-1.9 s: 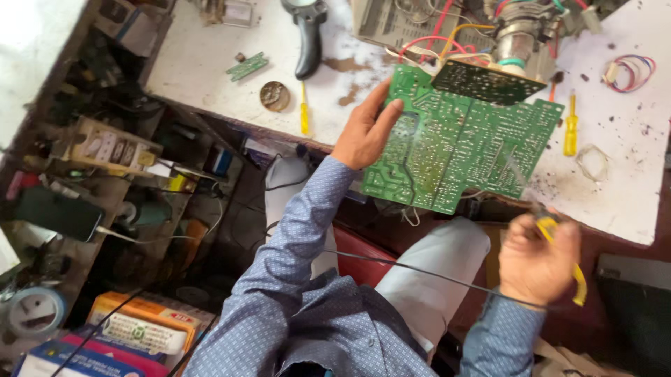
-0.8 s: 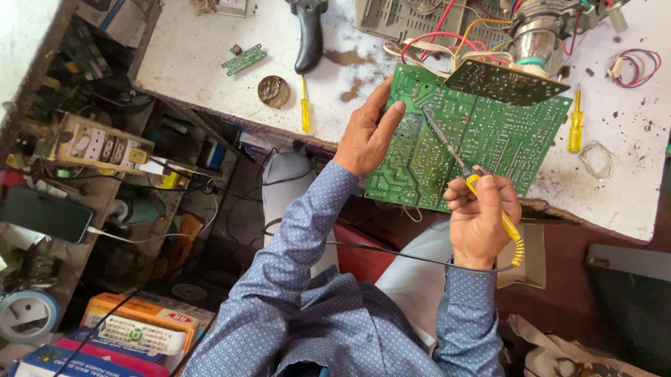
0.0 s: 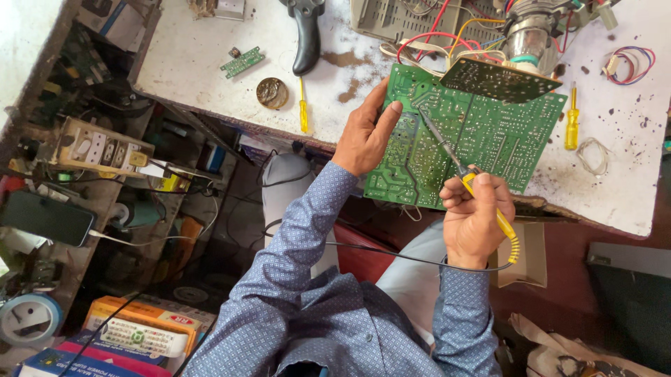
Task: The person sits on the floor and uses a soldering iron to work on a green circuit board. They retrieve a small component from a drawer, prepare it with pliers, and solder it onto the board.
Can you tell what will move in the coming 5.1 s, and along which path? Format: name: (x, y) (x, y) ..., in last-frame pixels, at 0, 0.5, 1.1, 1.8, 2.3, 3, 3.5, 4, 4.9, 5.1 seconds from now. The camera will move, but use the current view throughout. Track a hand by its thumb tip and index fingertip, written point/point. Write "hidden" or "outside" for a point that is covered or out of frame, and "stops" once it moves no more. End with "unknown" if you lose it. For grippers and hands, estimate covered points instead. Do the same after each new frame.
yellow soldering iron: (469, 181) (514, 220) (565, 258) (480, 169) (482, 159) (498, 143) (499, 143) (495, 141) (494, 139) (491, 144)
right hand: (486, 178)/(475, 175) (536, 223)/(521, 219) (587, 263)/(571, 256) (498, 167)/(486, 162) (499, 154)/(486, 152) (515, 136)/(502, 136) (517, 137)/(509, 137) (514, 134)/(504, 135) (512, 132)/(502, 134) (506, 136)/(498, 136)

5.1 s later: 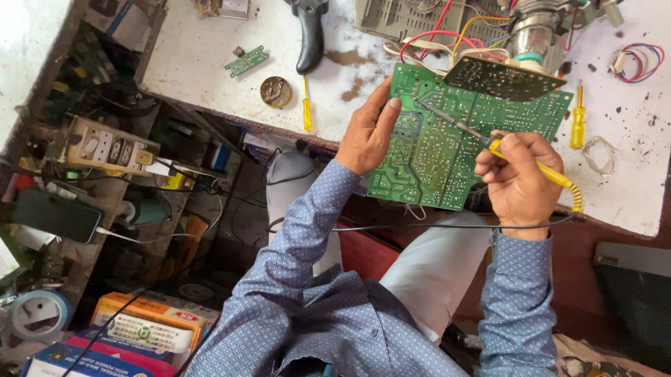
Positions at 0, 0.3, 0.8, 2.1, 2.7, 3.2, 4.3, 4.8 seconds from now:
yellow soldering iron: (496, 147) (504, 166) (570, 251) (472, 165) (460, 176) (455, 179) (516, 222) (558, 257)
large green circuit board: (464, 139) (463, 141) (472, 135) (461, 138) (463, 139) (462, 139) (465, 142) (450, 144)
right hand: (512, 139)/(503, 139) (522, 164)/(511, 157) (585, 258)/(567, 256) (490, 161)/(480, 160) (476, 173)/(464, 174) (470, 179)/(461, 175) (538, 226)/(521, 221) (578, 264)/(561, 257)

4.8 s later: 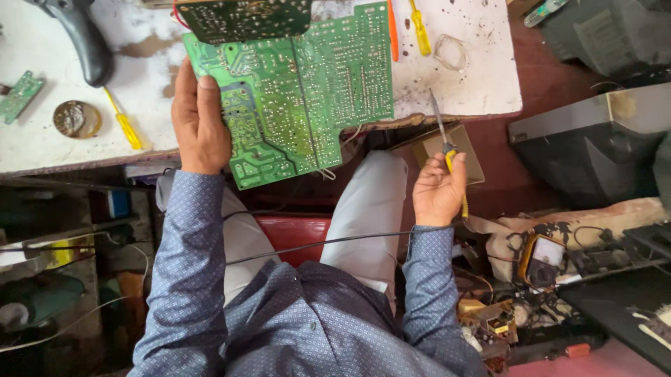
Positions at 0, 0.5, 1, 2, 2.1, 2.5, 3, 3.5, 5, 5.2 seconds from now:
yellow soldering iron: (451, 159) (322, 149) (285, 152) (302, 136) (314, 128) (317, 130) (427, 151) (380, 138) (337, 128) (336, 132)
large green circuit board: (296, 101) (306, 89) (304, 92) (300, 93) (302, 90) (303, 89) (305, 95) (303, 95) (297, 94) (298, 93)
right hand: (468, 158)/(453, 158) (324, 150)/(324, 134) (275, 148)/(275, 131) (308, 130)/(304, 118) (326, 119)/(319, 116) (329, 120)/(323, 123) (446, 146)/(430, 149) (393, 135)/(384, 129) (350, 119)/(343, 119) (348, 123)/(341, 125)

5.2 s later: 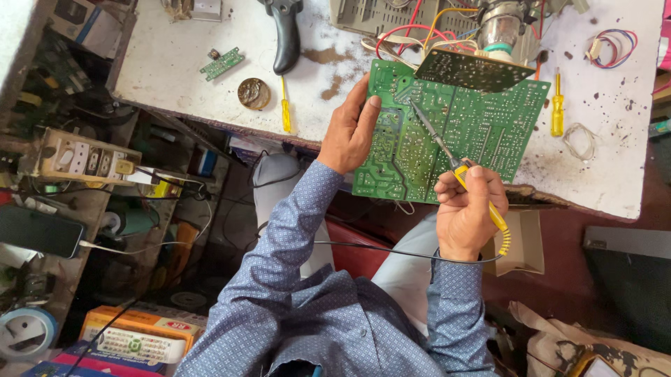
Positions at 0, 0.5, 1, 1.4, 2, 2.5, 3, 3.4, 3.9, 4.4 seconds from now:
yellow soldering iron: (462, 175) (463, 176) (493, 198) (561, 252) (504, 216) (516, 175) (533, 175) (544, 178) (539, 173) (561, 173)
right hand: (479, 172)/(469, 170) (480, 172)/(467, 172) (509, 202)/(500, 194) (580, 253)/(557, 247) (527, 216)/(510, 202) (531, 176)/(527, 166) (522, 173)/(537, 155) (528, 173)/(539, 157) (527, 168)/(535, 156) (587, 169)/(570, 177)

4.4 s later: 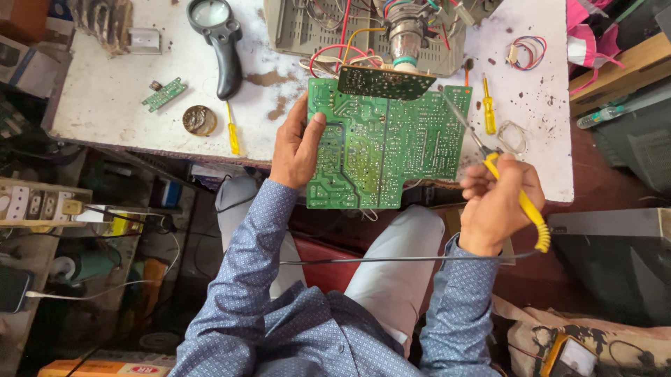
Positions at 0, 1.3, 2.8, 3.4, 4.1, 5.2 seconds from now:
yellow soldering iron: (492, 162) (494, 178) (413, 176) (406, 177) (490, 214) (401, 174)
right hand: (511, 156)/(499, 166) (514, 176)/(506, 180) (426, 171)/(418, 172) (415, 177)/(411, 167) (508, 215)/(494, 206) (414, 170)/(404, 168)

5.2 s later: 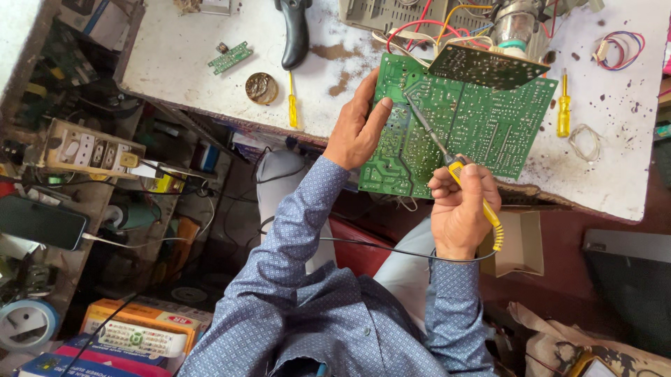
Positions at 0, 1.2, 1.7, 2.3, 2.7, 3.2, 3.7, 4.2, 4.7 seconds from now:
yellow soldering iron: (457, 171) (451, 173) (443, 172) (527, 194) (570, 205) (488, 191) (459, 185) (456, 183) (453, 184)
left hand: (387, 101)/(383, 64) (387, 101)/(382, 63) (386, 97)/(379, 61) (378, 96)/(370, 55) (378, 100)/(371, 60) (393, 111)/(387, 76) stops
right hand: (473, 169)/(461, 165) (466, 173)/(458, 170) (454, 169)/(451, 158) (568, 201)/(563, 203) (560, 198)/(558, 210) (501, 192)/(496, 182) (473, 184)/(466, 174) (472, 183)/(464, 177) (464, 185)/(461, 174)

